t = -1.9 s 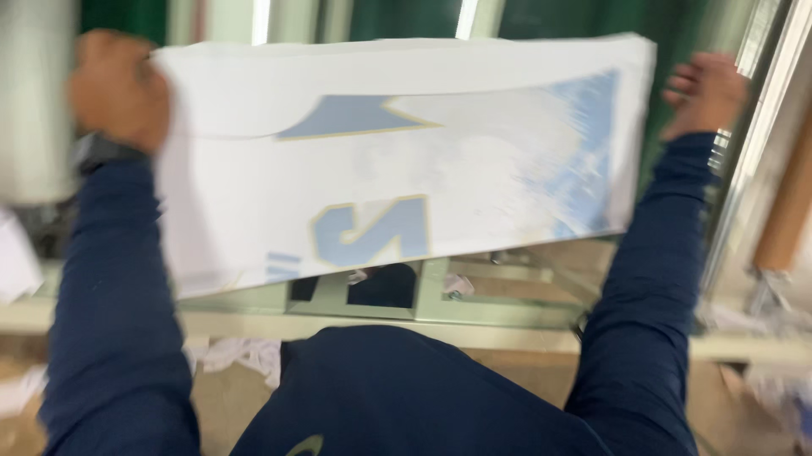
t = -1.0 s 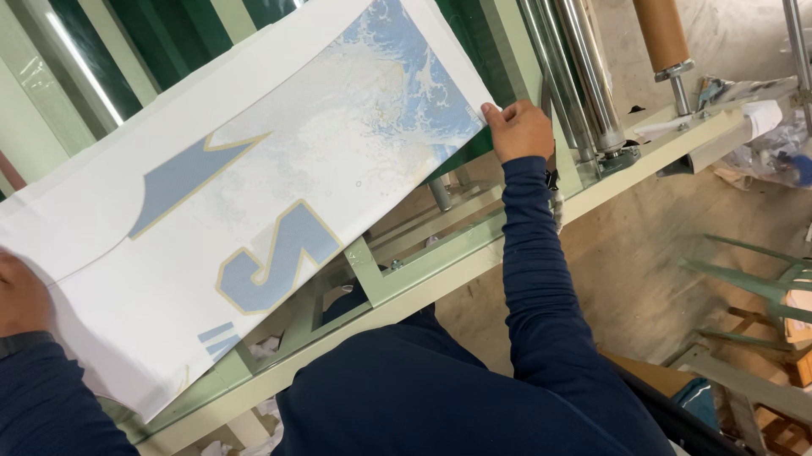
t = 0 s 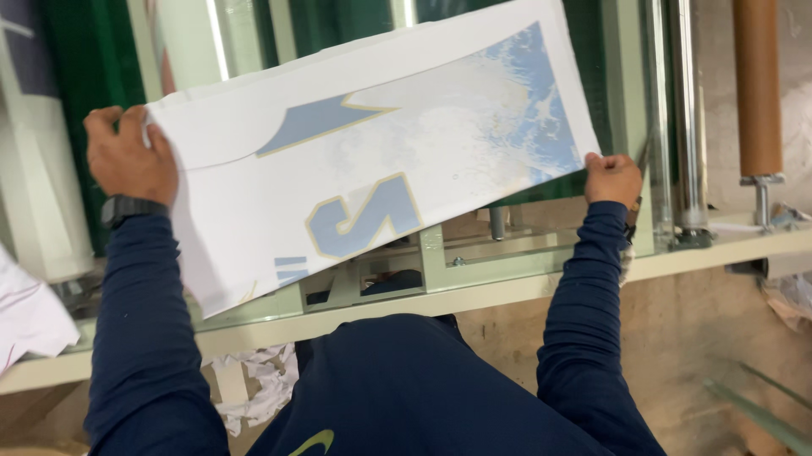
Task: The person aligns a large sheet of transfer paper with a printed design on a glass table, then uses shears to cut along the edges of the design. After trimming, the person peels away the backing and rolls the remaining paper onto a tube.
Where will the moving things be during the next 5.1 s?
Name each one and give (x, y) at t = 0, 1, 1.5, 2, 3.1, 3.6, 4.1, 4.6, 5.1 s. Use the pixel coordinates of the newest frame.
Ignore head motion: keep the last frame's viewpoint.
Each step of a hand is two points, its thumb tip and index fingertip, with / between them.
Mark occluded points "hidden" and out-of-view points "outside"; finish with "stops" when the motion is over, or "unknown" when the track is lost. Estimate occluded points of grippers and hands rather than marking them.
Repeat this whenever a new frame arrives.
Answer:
white printed sheet with blue design: (368, 155) (354, 140) (343, 154) (327, 162) (351, 154) stops
left hand: (148, 141)/(141, 122) (177, 299)/(168, 305) (190, 305)/(184, 312) (182, 308)/(175, 315) (161, 272)/(162, 278) (167, 273)/(167, 280) stops
right hand: (591, 157)/(600, 169) (596, 145)/(606, 154) (458, 62)/(461, 61) (311, 77)/(315, 75) (334, 18)/(339, 20) stops

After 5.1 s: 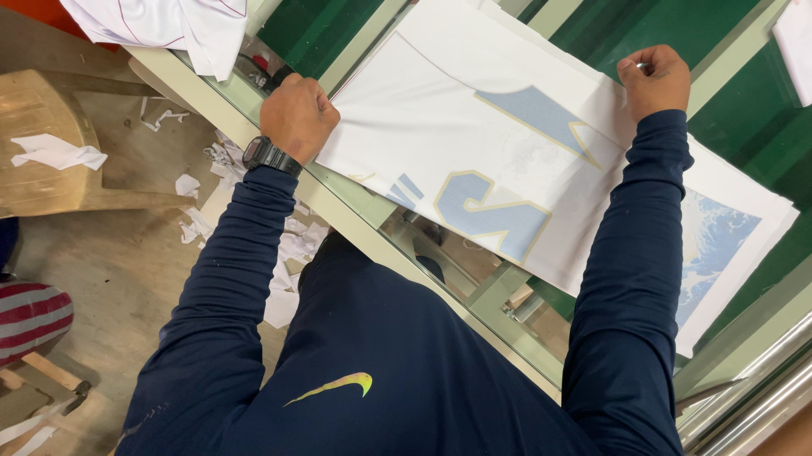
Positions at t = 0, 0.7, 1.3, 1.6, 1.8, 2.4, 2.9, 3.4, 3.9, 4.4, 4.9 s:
white printed sheet with blue design: (533, 165) (538, 165) (533, 158) (534, 155) (537, 156) (539, 157) (538, 157) (539, 156) (540, 154) (507, 150) (517, 152)
left hand: (326, 107)/(319, 109) (349, 87)/(345, 58) (422, 61)/(430, 26) (418, 59)/(427, 26) (421, 58)/(433, 25) (422, 56)/(433, 25) (422, 56)/(433, 25) (419, 55)/(430, 23) (419, 52)/(432, 20) (395, 32)/(410, 4) unknown
right hand: (625, 62)/(632, 67) (630, 71)/(634, 67) (561, 150)/(574, 122) (570, 150)/(583, 123) (593, 120)/(599, 108) (618, 101)/(621, 102) (620, 100)/(621, 102) (616, 97)/(619, 97) (659, 160)/(677, 147) (672, 347)/(688, 344) (664, 329)/(691, 322)

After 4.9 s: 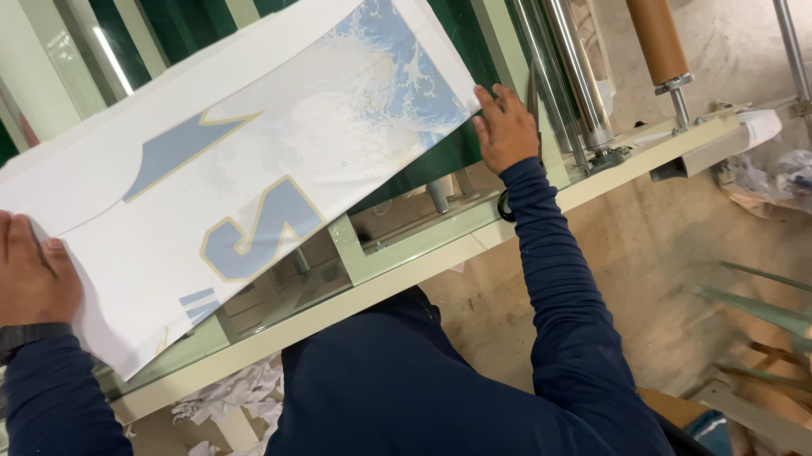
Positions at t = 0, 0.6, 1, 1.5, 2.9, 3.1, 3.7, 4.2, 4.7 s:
white printed sheet with blue design: (241, 184) (250, 170) (293, 155) (273, 124) (263, 138) (259, 144) (243, 164) (296, 162) (311, 170)
large black-handled shears: (528, 152) (528, 152) (528, 152) (528, 152) (528, 152) (549, 160) (527, 155) (546, 211) (517, 180)
right hand: (480, 121)/(482, 94) (486, 106)/(491, 82) (487, 143)/(490, 104) (494, 153)/(500, 109) (501, 153)/(513, 112) (530, 182)/(540, 165) (519, 207)/(538, 205) (558, 242)/(550, 249) (541, 214)/(529, 225)

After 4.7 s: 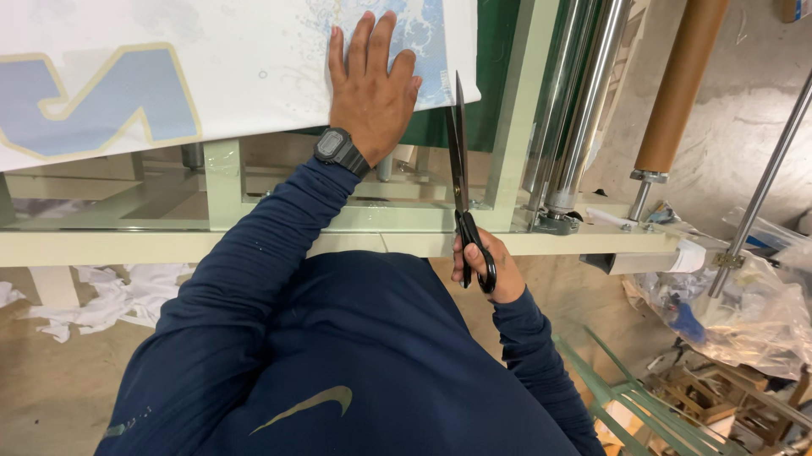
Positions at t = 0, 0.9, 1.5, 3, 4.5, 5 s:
white printed sheet with blue design: (203, 66) (235, 80) (224, 79) (222, 79) (213, 62) (210, 58)
large black-handled shears: (463, 196) (469, 183) (469, 180) (473, 130) (472, 91) (469, 77)
left hand: (414, 81)/(407, 61) (416, 85)/(410, 69) (413, 85)/(407, 68) (412, 72)/(405, 51) (410, 67)/(402, 43) (408, 67)/(401, 43)
right hand: (470, 247)/(456, 250) (470, 232)/(461, 238) (463, 225)/(458, 239) (464, 174)/(458, 196) (456, 125)/(452, 155) (443, 112)/(449, 142)

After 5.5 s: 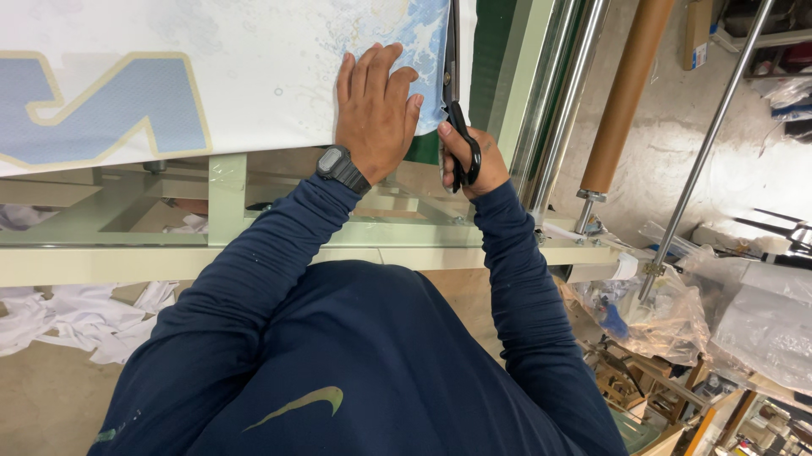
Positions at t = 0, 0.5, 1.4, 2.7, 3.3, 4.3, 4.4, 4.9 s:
white printed sheet with blue design: (213, 73) (212, 67) (209, 60) (195, 23) outside outside outside outside
large black-handled shears: (454, 91) (453, 77) (454, 54) (489, 30) (505, 94) (590, 128) (604, 121) (606, 103)
narrow white trimmed strip: hidden hidden hidden hidden (515, 20) (515, 20) (515, 20) outside
left hand: (418, 98)/(410, 75) (417, 95)/(410, 73) (416, 93)/(410, 71) (418, 99)/(413, 75) (405, 99)/(402, 67) (415, 88)/(415, 63) (424, 59)/(419, 39) outside
right hand: (445, 123)/(445, 153) (448, 101)/(445, 134) (450, 72)/(446, 110) (469, 66)/(463, 93) (475, 114)/(464, 140) (499, 153)/(493, 157) (494, 159)/(488, 158) (492, 161)/(489, 160)

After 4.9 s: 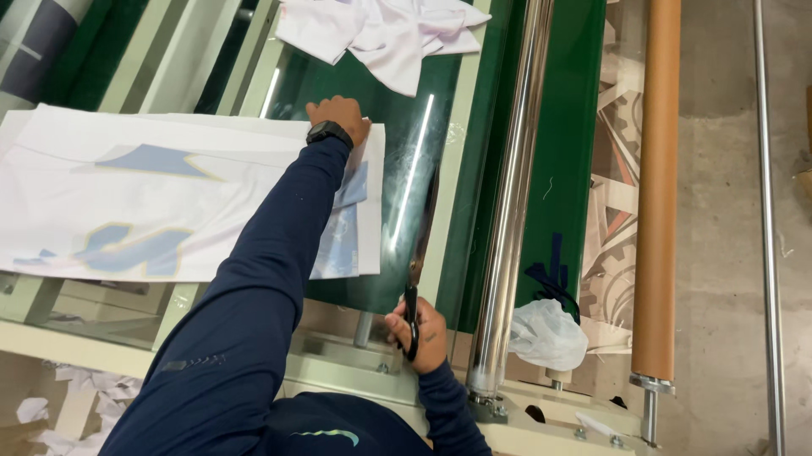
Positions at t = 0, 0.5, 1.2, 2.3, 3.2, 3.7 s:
white printed sheet with blue design: (178, 196) (178, 196) (178, 196) (218, 212) (209, 222) (215, 233)
large black-handled shears: (417, 269) (427, 258) (398, 289) (417, 345) (331, 336) (331, 336)
narrow white trimmed strip: (372, 200) (381, 175) outside hidden hidden hidden
left hand: (368, 118)/(355, 113) (388, 98)/(381, 99) (159, 435)/(164, 435) outside outside outside
right hand: (391, 314)/(398, 313) (401, 309)/(403, 310) (400, 312)/(401, 314) (414, 369)/(453, 380) (337, 300)/(338, 285) (356, 299)/(368, 301)

